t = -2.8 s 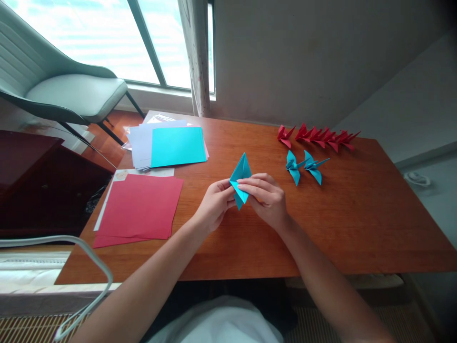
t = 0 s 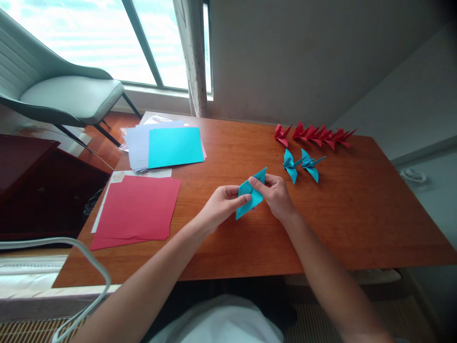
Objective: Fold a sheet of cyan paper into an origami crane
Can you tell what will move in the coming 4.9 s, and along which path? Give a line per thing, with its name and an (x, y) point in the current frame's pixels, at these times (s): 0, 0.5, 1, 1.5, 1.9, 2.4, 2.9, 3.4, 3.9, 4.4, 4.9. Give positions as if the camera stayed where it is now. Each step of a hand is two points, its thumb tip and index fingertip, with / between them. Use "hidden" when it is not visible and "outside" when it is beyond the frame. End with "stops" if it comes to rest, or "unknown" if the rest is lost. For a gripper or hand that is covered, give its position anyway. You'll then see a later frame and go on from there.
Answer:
partly folded cyan origami paper: (251, 193) (257, 187) (263, 181) (248, 188) (242, 184) (243, 185) (247, 190) (250, 197) (251, 198) (247, 191) (245, 201)
left hand: (258, 198)/(257, 200) (258, 194)/(254, 202) (249, 184)/(249, 201) (253, 191)/(250, 196) (245, 182)/(247, 186) (251, 186)/(250, 190) (253, 189)/(253, 196) (252, 189)/(251, 203) (254, 191)/(251, 204) (248, 184)/(247, 192) (250, 187)/(247, 195)
right hand: (250, 179)/(253, 191) (261, 170)/(255, 173) (268, 166)/(263, 168) (251, 177)/(248, 183) (243, 186)/(244, 192) (247, 184)/(250, 197) (245, 185)/(246, 189) (248, 184)/(252, 191) (255, 175)/(258, 190) (260, 173)/(258, 170) (255, 178)/(255, 173)

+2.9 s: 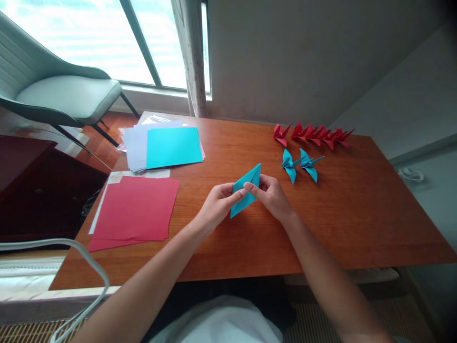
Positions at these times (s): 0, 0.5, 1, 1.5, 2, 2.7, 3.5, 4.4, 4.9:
partly folded cyan origami paper: (246, 191) (248, 197) (250, 198) (245, 191) (244, 201) (242, 209) (241, 216) (240, 222) (241, 229)
left hand: (251, 189)/(251, 197) (250, 190)/(249, 203) (252, 192)/(249, 205) (247, 184)/(246, 193) (249, 188)/(246, 195) (249, 187)/(246, 198) (246, 185)/(243, 193) (248, 189)/(241, 196) (249, 196)/(239, 201)
right hand: (244, 185)/(245, 189) (247, 184)/(251, 191) (253, 176)/(257, 190) (259, 173)/(257, 170) (253, 178)/(253, 173) (251, 181)/(251, 181) (247, 185)/(247, 185) (245, 191)/(245, 191) (243, 198)/(243, 198)

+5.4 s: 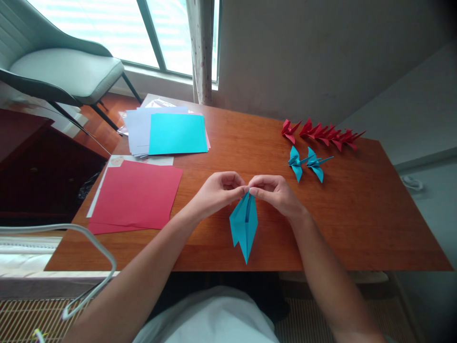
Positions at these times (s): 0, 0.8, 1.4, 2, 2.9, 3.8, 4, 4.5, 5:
partly folded cyan origami paper: (244, 223) (244, 211) (242, 208) (241, 210) (241, 211) (241, 208) (240, 209) (241, 208) (243, 201)
left hand: (256, 192)/(245, 194) (255, 187)/(248, 188) (254, 186)/(248, 190) (253, 188)/(249, 191) (253, 188)/(249, 191) (253, 185)/(251, 186) (253, 185)/(251, 186) (253, 186)/(250, 189) (250, 184)/(245, 183)
right hand: (249, 192)/(248, 192) (252, 181)/(253, 181) (253, 182)/(253, 182) (252, 183)/(252, 183) (252, 182)/(253, 184) (254, 179)/(255, 180) (252, 182)/(252, 181) (252, 182)/(253, 182) (253, 177)/(255, 177)

